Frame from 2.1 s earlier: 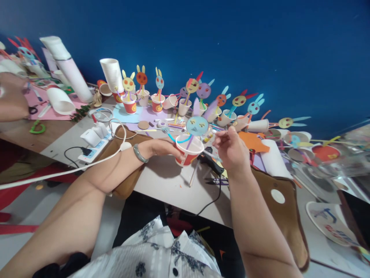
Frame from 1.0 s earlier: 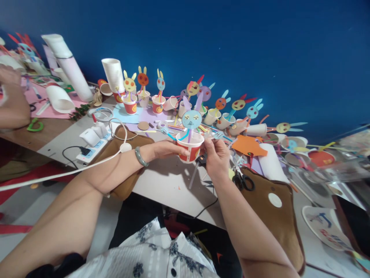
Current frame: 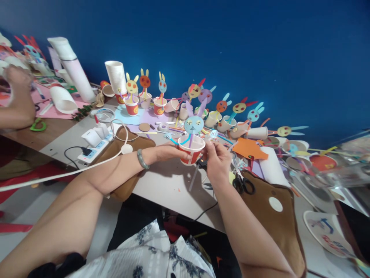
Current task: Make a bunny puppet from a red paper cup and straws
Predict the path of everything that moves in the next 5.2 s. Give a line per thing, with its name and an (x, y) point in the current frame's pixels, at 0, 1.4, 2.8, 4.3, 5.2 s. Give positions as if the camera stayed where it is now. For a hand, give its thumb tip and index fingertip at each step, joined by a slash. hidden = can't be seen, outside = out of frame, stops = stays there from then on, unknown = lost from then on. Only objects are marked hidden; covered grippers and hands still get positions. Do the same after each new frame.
left hand: (194, 159)/(199, 151) (194, 160)/(195, 153) (194, 163)/(196, 157) (194, 163)/(191, 158) (192, 155)/(192, 152)
right hand: (207, 139)/(204, 149) (203, 143)/(202, 150) (200, 149)/(203, 158) (201, 151)/(205, 158) (208, 139)/(199, 149)

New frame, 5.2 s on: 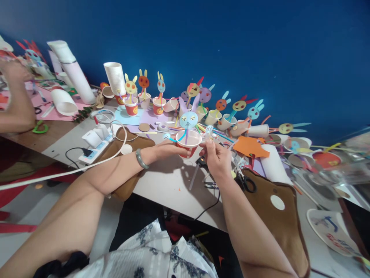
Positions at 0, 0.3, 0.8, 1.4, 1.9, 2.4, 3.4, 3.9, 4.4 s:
red paper cup bunny puppet with blue face and purple ears: (188, 139) (185, 132) (186, 131) (185, 131) (188, 136) (192, 136) (203, 115) (188, 110) (182, 117)
left hand: (192, 154)/(191, 151) (189, 144)/(192, 136) (188, 142)/(189, 138) (188, 143)/(187, 141) (188, 150)/(187, 149) (184, 151)/(188, 143) (177, 152)/(182, 143) (179, 149)/(183, 142) unknown
right hand: (207, 138)/(199, 148) (203, 140)/(200, 150) (200, 144)/(199, 145) (193, 146)/(196, 142) (192, 147)/(191, 141) (195, 146)/(193, 146) (206, 127)/(204, 125) (192, 120)/(190, 119) (188, 125)/(187, 125)

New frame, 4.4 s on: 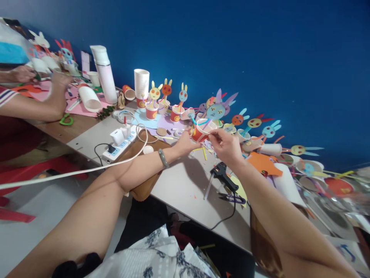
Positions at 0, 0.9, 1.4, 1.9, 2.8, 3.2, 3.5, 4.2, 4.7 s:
red paper cup bunny puppet with blue face and purple ears: (203, 127) (188, 116) (189, 116) (188, 116) (188, 115) (190, 117) (192, 120) (199, 127) (199, 125)

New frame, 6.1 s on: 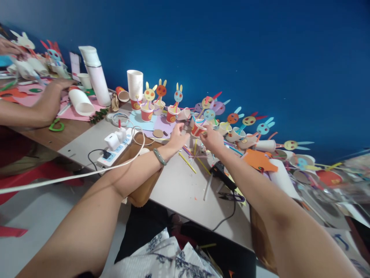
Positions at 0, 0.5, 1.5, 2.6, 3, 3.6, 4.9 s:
left hand: (188, 134)/(185, 124) (197, 144)/(196, 148) (189, 166)/(191, 163) (190, 155)/(191, 158) (189, 157)/(192, 156) (189, 159)/(192, 161) (187, 165)/(188, 168)
right hand: (201, 134)/(202, 128) (200, 184)/(200, 186) (201, 190)/(199, 193) (199, 188)/(197, 190) (209, 179)/(207, 181) (228, 179)/(230, 175) (252, 179)/(251, 180)

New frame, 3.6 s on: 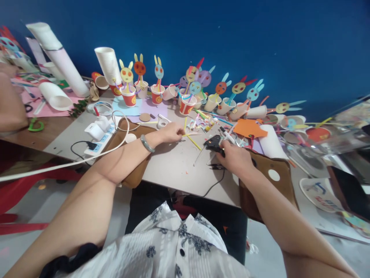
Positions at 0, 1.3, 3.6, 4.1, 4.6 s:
light purple paper sheet: (257, 145) hidden (290, 141) (293, 139) hidden
left hand: (179, 138)/(182, 140) (178, 144)/(179, 147) (177, 142)/(180, 143) (178, 140)/(179, 140) (177, 136)/(179, 136)
right hand: (219, 151)/(221, 147) (241, 147)/(241, 148) (302, 135)/(301, 136) (310, 134)/(312, 129) unknown

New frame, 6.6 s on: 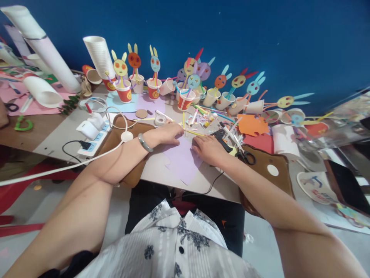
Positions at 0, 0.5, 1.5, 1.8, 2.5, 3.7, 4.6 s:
light purple paper sheet: (181, 160) (171, 166) (177, 166) (176, 166) (180, 154) (185, 153) (187, 154)
black hot glue gun: (220, 138) (220, 138) (220, 138) (220, 138) (218, 139) (230, 132) (228, 132)
left hand: (177, 142)/(180, 139) (173, 136)/(180, 136) (173, 139)/(173, 142) (173, 139)/(174, 142) (176, 127)/(172, 130) (188, 160)/(184, 153) (189, 164)/(187, 152)
right hand: (192, 147)/(191, 143) (179, 167)/(177, 156) (200, 159)/(195, 154) (193, 167)/(189, 160) (214, 148)/(219, 144) (233, 140)/(236, 138) unknown

